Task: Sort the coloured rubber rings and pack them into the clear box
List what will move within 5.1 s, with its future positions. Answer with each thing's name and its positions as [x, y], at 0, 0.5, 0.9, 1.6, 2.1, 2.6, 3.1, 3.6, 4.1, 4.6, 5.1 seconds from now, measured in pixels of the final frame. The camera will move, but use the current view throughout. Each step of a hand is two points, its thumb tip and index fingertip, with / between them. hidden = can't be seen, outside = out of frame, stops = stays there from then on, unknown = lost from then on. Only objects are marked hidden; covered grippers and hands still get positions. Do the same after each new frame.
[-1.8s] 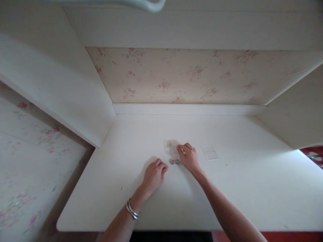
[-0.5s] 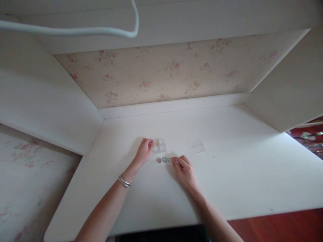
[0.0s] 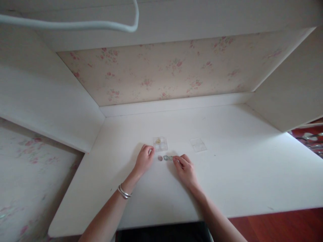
pink rubber ring: [160, 158] [160, 159] [160, 159] [159, 160] [159, 150] [158, 149] [158, 149] [158, 149] hidden hidden hidden
purple rubber ring: hidden hidden hidden hidden [158, 160] [158, 160] [160, 159] [160, 158] [159, 149] stops
left hand: [154, 149]/[155, 151] [154, 159]/[155, 160] [153, 160]/[155, 161] [153, 161]/[155, 162] [153, 161]/[155, 162] [154, 162]/[156, 163] [159, 163]/[162, 160] [158, 158]/[160, 157] [155, 151]/[158, 150] [151, 159]/[154, 158] [154, 164]/[157, 163]
right hand: [175, 160]/[172, 159] [164, 162]/[160, 160] [161, 161]/[161, 163] [160, 161]/[159, 161] [160, 151]/[158, 151] [165, 147]/[163, 147] [173, 161]/[171, 159] [174, 160]/[171, 159] [173, 162]/[170, 161] [161, 161]/[160, 161] [161, 155]/[159, 154]

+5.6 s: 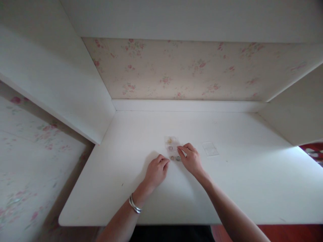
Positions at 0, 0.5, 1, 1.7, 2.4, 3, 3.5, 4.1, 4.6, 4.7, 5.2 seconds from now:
left hand: [168, 163]/[171, 163] [174, 162]/[175, 163] [172, 156]/[173, 157] [171, 154]/[173, 154] [172, 162]/[174, 163] [169, 151]/[169, 153] [171, 144]/[171, 145] [173, 164]/[175, 164] [174, 165]/[175, 163] [174, 165]/[174, 164] [174, 159]/[174, 161]
right hand: [180, 150]/[177, 149] [183, 165]/[179, 163] [178, 163]/[174, 160] [179, 163]/[175, 161] [176, 148]/[173, 148] [177, 164]/[173, 162] [178, 164]/[175, 164] [179, 154]/[176, 153] [181, 152]/[179, 152] [185, 154]/[183, 154] [185, 160]/[182, 159]

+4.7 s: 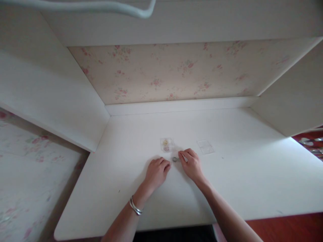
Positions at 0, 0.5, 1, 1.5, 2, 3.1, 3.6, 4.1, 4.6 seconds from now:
dark green rubber ring: [175, 159] [175, 159] [175, 159] [175, 160] [175, 160] hidden hidden hidden [172, 143]
left hand: [170, 167]/[171, 166] [169, 161]/[170, 163] [168, 151]/[170, 151] [171, 161]/[173, 162] [173, 166]/[175, 162] [172, 162]/[173, 164] [169, 153]/[170, 154] [170, 140]/[171, 140] [173, 165]/[175, 163]
right hand: [180, 154]/[178, 154] [180, 161]/[178, 160] [179, 163]/[175, 161] [178, 162]/[175, 162] [181, 154]/[178, 153] [183, 160]/[179, 159] [176, 167]/[174, 167] [179, 165]/[176, 166] [182, 161]/[177, 161]

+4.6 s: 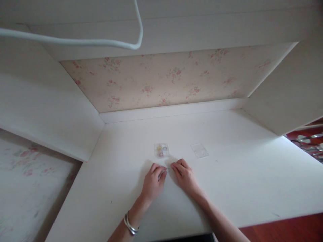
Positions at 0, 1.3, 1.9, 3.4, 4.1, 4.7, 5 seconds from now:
left hand: [165, 171]/[168, 169] [162, 156]/[164, 156] [160, 152]/[162, 153] [173, 168]/[175, 169] [166, 153]/[167, 153] [160, 159]/[162, 155] [160, 162]/[164, 159]
right hand: [174, 167]/[170, 167] [175, 167]/[172, 165] [175, 166]/[172, 166] [183, 160]/[180, 160] [176, 168]/[174, 169] [175, 167]/[174, 168] [171, 157]/[169, 157]

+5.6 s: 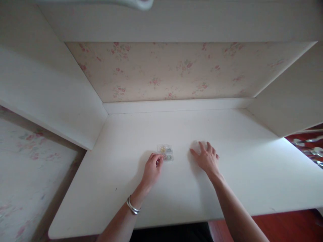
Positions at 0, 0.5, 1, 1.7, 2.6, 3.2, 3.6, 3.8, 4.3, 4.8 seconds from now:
clear plastic compartment box: [166, 153] [165, 152] [165, 156] [166, 155] [166, 154] [166, 154] [166, 154] [166, 154] [169, 155] [191, 144]
clear plastic lid: [202, 146] [199, 138] [168, 152] [167, 152] [166, 152] [166, 153] [167, 152] [166, 152] [169, 153] [191, 142]
left hand: [162, 158]/[164, 158] [161, 156]/[162, 156] [166, 162]/[160, 149] [163, 159]/[163, 151] [162, 158]/[163, 149] [161, 158]/[163, 149] [162, 158]/[164, 150] [162, 158]/[164, 150] [161, 158]/[163, 150] [164, 161]/[166, 159]
right hand: [193, 149]/[198, 142] [203, 144]/[201, 144] [176, 149]/[174, 151] [175, 152]/[171, 151] [173, 154]/[172, 150] [172, 155]/[171, 148] [172, 155]/[170, 148] [172, 155]/[171, 148] [165, 159]/[171, 145] [188, 148]/[193, 139]

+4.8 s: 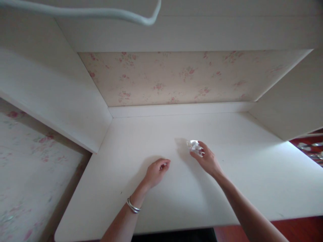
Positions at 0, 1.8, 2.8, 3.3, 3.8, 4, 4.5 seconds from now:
clear plastic compartment box: [195, 148] [226, 139] stops
clear plastic lid: [195, 145] [226, 138] stops
left hand: [169, 164]/[171, 162] outside [166, 171]/[166, 161] [158, 168]/[160, 167] [162, 172]/[161, 172] [160, 169]/[161, 172] [155, 171]/[160, 173]
right hand: [193, 152]/[197, 142] [180, 161]/[177, 156] [176, 162]/[172, 156] stops

